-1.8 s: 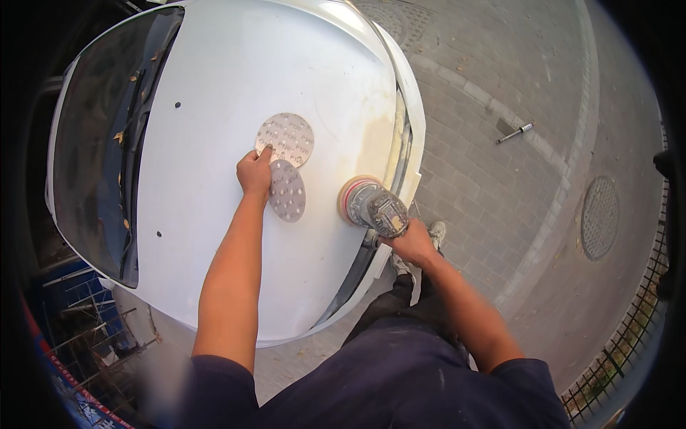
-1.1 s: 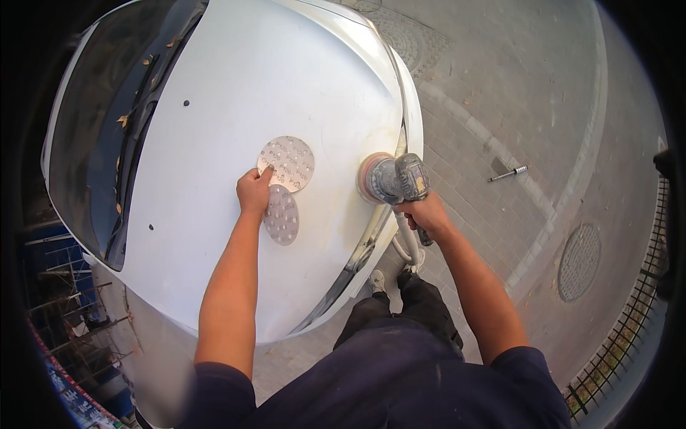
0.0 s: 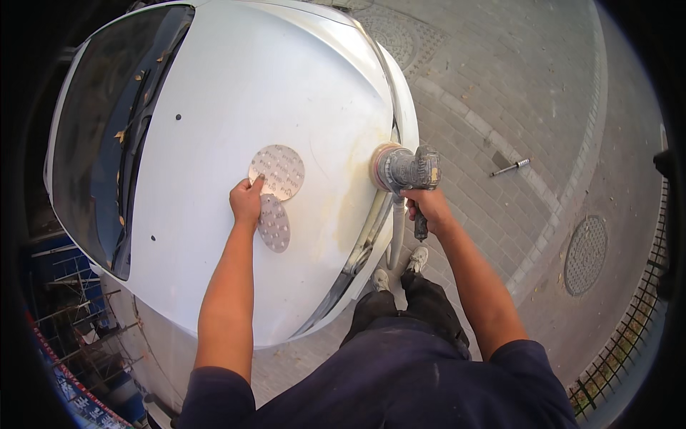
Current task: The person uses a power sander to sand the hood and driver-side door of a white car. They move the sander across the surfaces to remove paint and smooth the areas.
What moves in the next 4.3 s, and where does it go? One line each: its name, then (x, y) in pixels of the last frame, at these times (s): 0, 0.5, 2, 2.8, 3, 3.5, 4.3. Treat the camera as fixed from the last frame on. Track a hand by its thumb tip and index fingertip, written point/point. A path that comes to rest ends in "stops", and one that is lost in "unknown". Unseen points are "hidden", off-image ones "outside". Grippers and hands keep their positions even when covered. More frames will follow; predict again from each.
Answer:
gray power sander: (405, 169) (401, 178) (387, 176) (381, 191) (360, 243) (397, 188) (376, 222)
right hand: (402, 195)/(407, 199) (399, 201)/(405, 205) (387, 207)/(391, 209) (383, 220)/(388, 222) (367, 268)/(374, 258) (399, 214)/(403, 216) (381, 247)/(386, 248)

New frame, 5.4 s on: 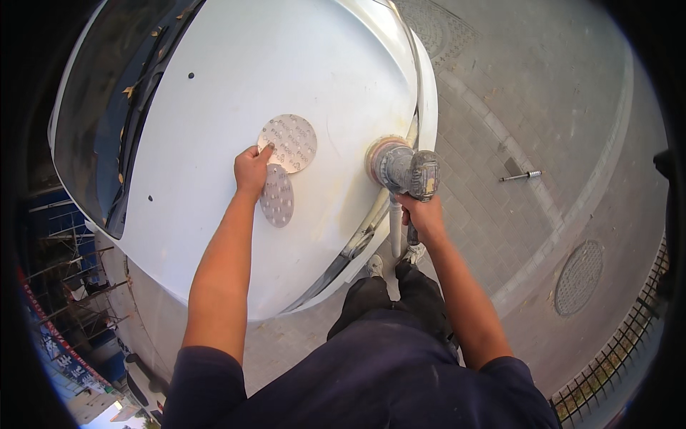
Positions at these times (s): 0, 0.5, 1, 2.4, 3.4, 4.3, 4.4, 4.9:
gray power sander: (403, 169) (394, 177) (388, 187) (366, 236) (378, 227) (408, 179) (413, 175) (377, 213)
right hand: (401, 196)/(405, 200) (393, 207)/(397, 210) (387, 219)/(393, 220) (365, 265)/(373, 253) (372, 256)/(377, 254) (404, 205)/(408, 209) (407, 201)/(411, 205) (375, 242)/(382, 238)

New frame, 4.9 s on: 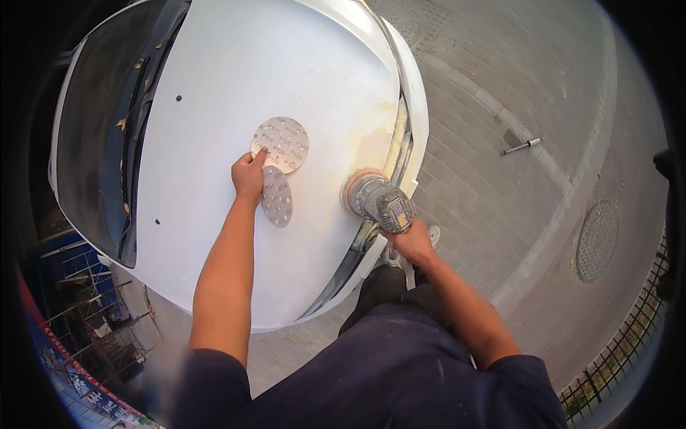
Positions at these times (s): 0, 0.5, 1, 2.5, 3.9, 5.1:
gray power sander: (378, 201) (378, 211) (418, 225) outside outside outside
pair of round sanding discs: (279, 166) (287, 163) (290, 170) (381, 22) (254, 23) (250, 22)
left hand: (264, 149)/(266, 160) (272, 148)/(272, 162) (275, 159)/(281, 165) (360, 13)/(356, 12) (229, 26)/(227, 28) (231, 22)/(224, 26)
right hand: (381, 229)/(387, 225) (387, 241)/(394, 237) (425, 258)/(429, 251) (557, 6)/(551, 4) outside outside

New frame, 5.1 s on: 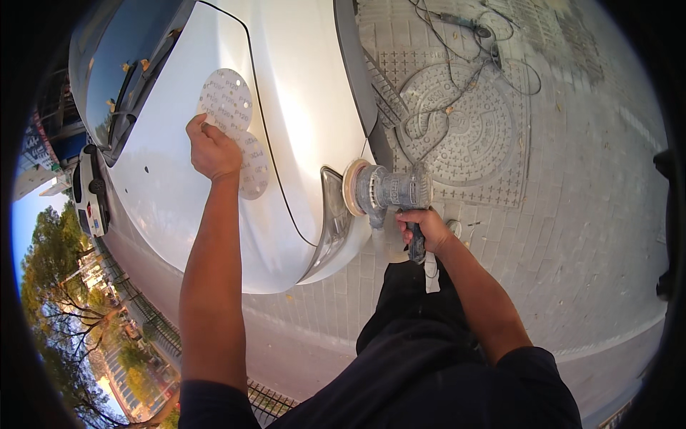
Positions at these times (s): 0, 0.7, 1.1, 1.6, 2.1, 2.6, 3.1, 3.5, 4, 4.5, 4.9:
gray power sander: (388, 190) (391, 199) (392, 194) (394, 186) (391, 186) (392, 203) (393, 208) (393, 206) (390, 198) (390, 202) (390, 206)
right hand: (398, 216)/(400, 219) (399, 217)/(401, 222) (401, 214)/(402, 218) (402, 210)/(404, 214) (399, 212)/(401, 216) (397, 226)/(398, 230) stops

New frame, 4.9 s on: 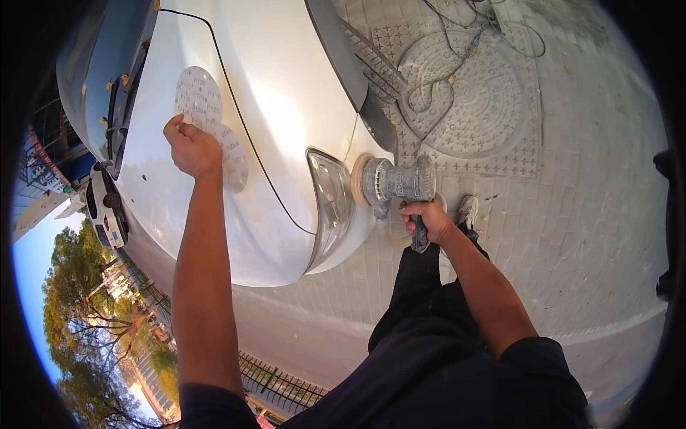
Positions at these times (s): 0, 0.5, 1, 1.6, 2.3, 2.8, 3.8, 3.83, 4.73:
gray power sander: (393, 182) (397, 191) (394, 175) (396, 186) (393, 166) (394, 179) (394, 179) (396, 183) (399, 193)
right hand: (402, 208)/(403, 210) (402, 214)/(405, 217) (404, 204)/(404, 204) (406, 209)/(407, 209) (406, 195)/(408, 196) (406, 201)/(408, 202) (409, 203)/(409, 202) (409, 205)/(409, 205) (409, 216)/(409, 215)

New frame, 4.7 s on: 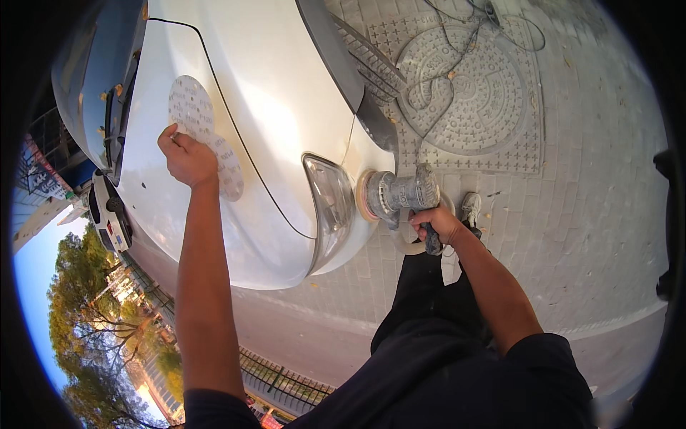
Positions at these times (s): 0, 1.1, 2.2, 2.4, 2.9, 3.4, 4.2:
gray power sander: (399, 194) (391, 199) (393, 193) (388, 175) (390, 176) (395, 173) (400, 155)
right hand: (409, 217)/(410, 216) (405, 223)/(405, 223) (407, 217)/(408, 217) (406, 205)/(408, 206) (408, 203)/(409, 203) (408, 198)/(411, 199) (413, 185)/(414, 182)

